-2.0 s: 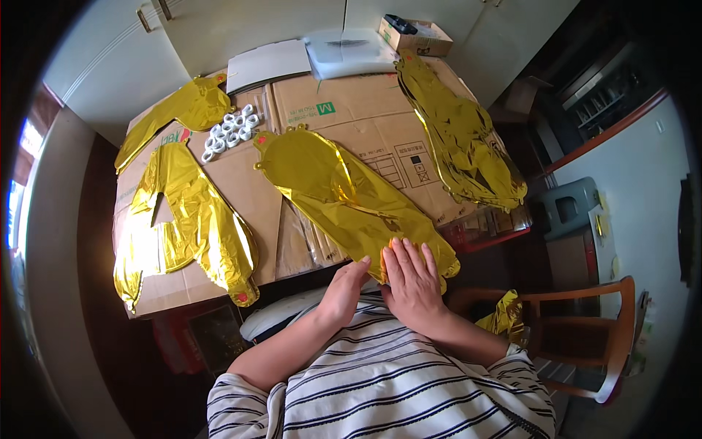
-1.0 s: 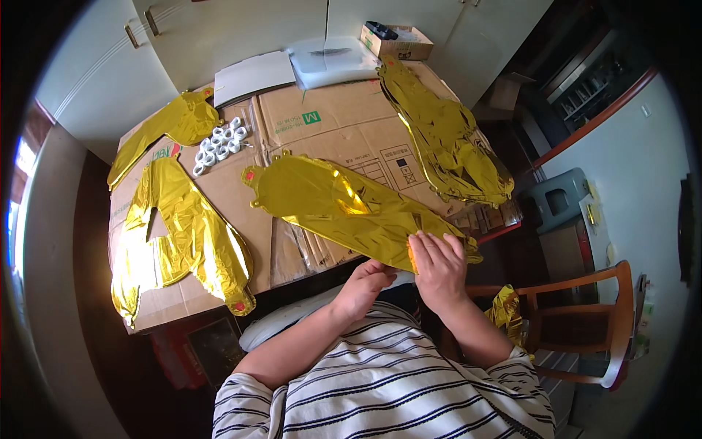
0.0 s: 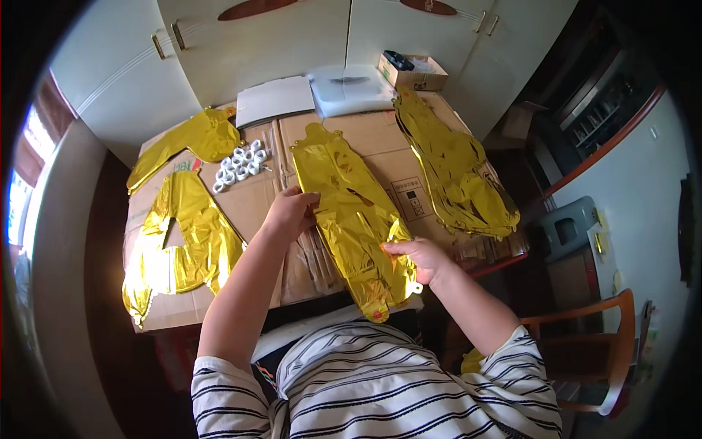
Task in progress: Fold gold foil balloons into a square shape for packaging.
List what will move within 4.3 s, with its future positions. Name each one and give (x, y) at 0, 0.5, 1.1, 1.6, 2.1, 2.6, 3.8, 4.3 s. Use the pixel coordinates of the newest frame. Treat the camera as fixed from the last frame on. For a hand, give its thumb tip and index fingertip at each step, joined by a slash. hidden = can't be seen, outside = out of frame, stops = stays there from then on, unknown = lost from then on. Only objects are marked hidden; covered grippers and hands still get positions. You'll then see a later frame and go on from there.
left hand: (317, 194)/(316, 186) (315, 213)/(296, 186) (328, 233)/(327, 210) (342, 238)/(340, 203) (342, 245)/(330, 213) (342, 254)/(331, 222) (326, 262)/(319, 212) (322, 249)/(312, 193)
right hand: (384, 246)/(377, 244) (389, 256)/(382, 254) (386, 250)/(380, 251) (400, 254)/(388, 252) (394, 257)/(385, 252) (391, 260)/(390, 259) (383, 221)/(375, 198) (378, 226)/(370, 196)

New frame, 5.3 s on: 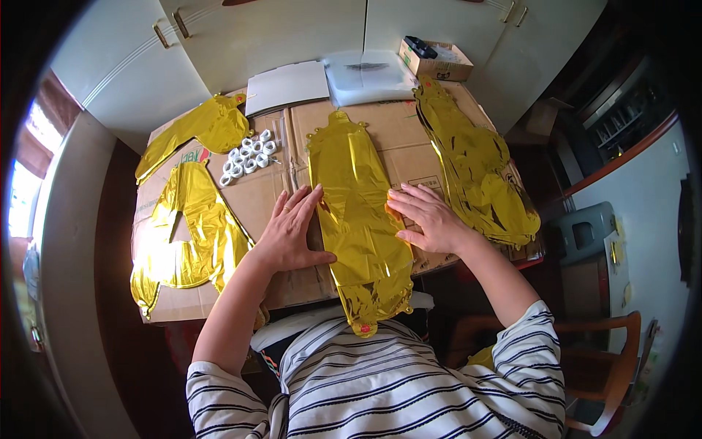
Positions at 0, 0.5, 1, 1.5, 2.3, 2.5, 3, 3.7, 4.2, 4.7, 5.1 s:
right hand: (400, 234)/(391, 201) (393, 231)/(380, 190) (401, 239)/(388, 193) (408, 252)/(395, 209) (391, 239)/(384, 202) (392, 238)/(385, 204) (347, 291)/(335, 264) (346, 291)/(329, 266) stops

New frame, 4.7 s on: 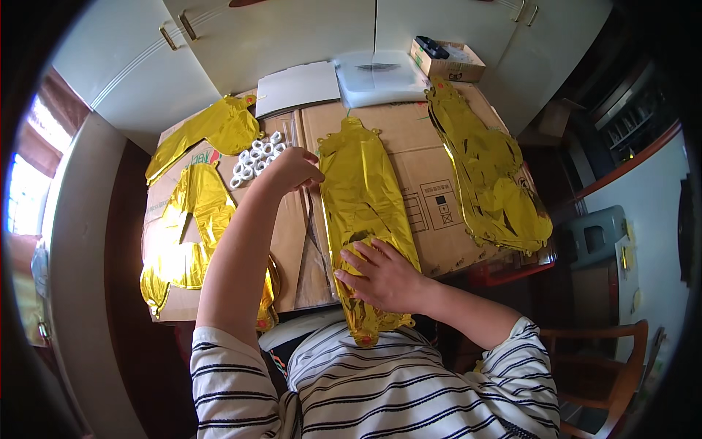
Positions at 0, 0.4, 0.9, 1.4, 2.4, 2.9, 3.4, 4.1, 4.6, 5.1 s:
left hand: (321, 179)/(314, 161) (323, 181)/(313, 164) (322, 178)/(313, 163) (318, 177)/(310, 165) (319, 176)/(313, 180) (320, 177)/(310, 171) (316, 174)/(307, 163) (328, 230)/(324, 200) (317, 183)/(311, 162) (365, 221)/(357, 185)

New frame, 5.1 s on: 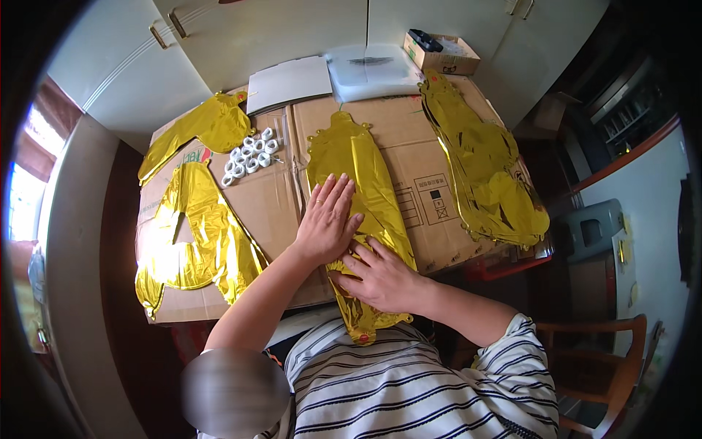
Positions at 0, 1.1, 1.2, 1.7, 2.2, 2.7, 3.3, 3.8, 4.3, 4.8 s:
left hand: (359, 216)/(350, 180) (363, 225)/(363, 194) (359, 223)/(358, 192) (361, 221)/(358, 191) (362, 222)/(362, 194) (360, 221)/(360, 197) (351, 209)/(355, 189) (379, 193)/(389, 181) (376, 157)/(380, 144) (388, 205)/(393, 190)
right hand: (354, 290)/(339, 274) (399, 255)/(399, 232) (404, 231)/(408, 209) (396, 211)/(402, 218) (405, 228)/(416, 227) (397, 241)/(403, 206) (398, 248)/(401, 211) stops

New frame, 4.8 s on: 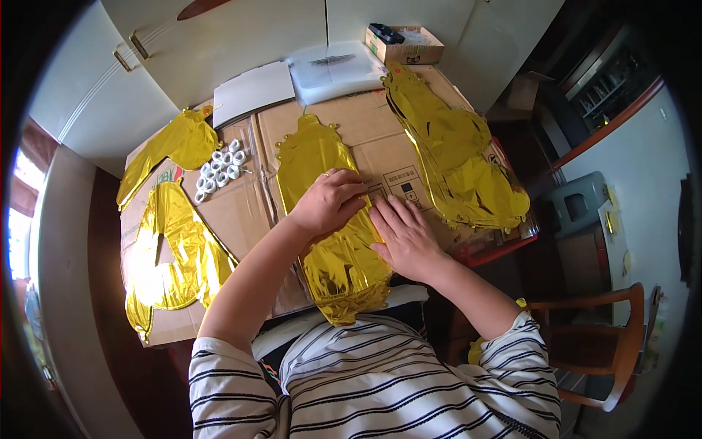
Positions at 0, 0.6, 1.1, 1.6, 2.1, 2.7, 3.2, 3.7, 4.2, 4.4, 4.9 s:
left hand: (361, 203)/(365, 187) (361, 198)/(367, 179) (301, 245)/(300, 231) (307, 266)/(300, 240) (323, 290)/(317, 278) (326, 301)/(315, 290) (322, 301)/(317, 292) (319, 299)/(319, 291) (317, 299)/(320, 297) (316, 300)/(318, 303) (284, 242)/(285, 242)
right hand: (374, 246)/(375, 209) (396, 263)/(391, 235) (382, 253)/(373, 231) (389, 259)/(377, 232) (391, 264)/(383, 248) (392, 279)/(387, 259) (393, 274)/(389, 261) (396, 272)/(390, 262) (396, 273)/(391, 267) (397, 276)/(392, 272) (395, 208)/(390, 203)

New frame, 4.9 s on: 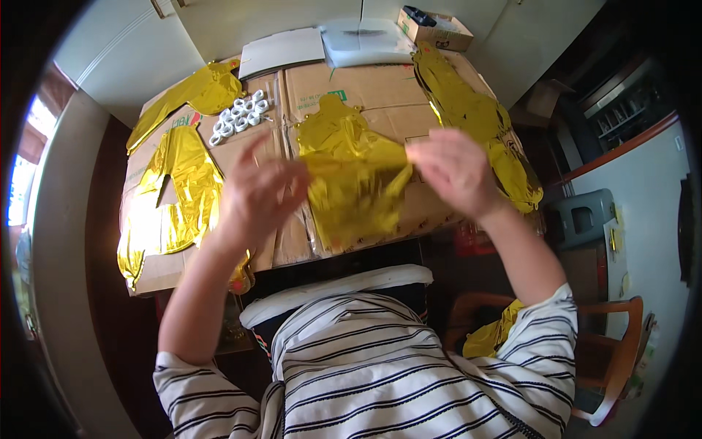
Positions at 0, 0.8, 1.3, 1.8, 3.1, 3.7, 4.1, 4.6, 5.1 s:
gold foil balloon: (351, 170) (355, 167) (356, 159) stops
left hand: (298, 181)/(301, 178) (319, 243)/(332, 229) (370, 233)/(384, 193) (376, 255)/(384, 200) (365, 225)/(352, 176) (372, 221)/(361, 171) unknown
right hand: (417, 161)/(414, 154) (417, 223)/(409, 215) (417, 222)/(407, 211) (416, 226)/(405, 214) (394, 260)/(381, 229) (402, 254)/(385, 227) (432, 210)/(414, 196) (411, 198)/(408, 192) (394, 166)/(397, 169)

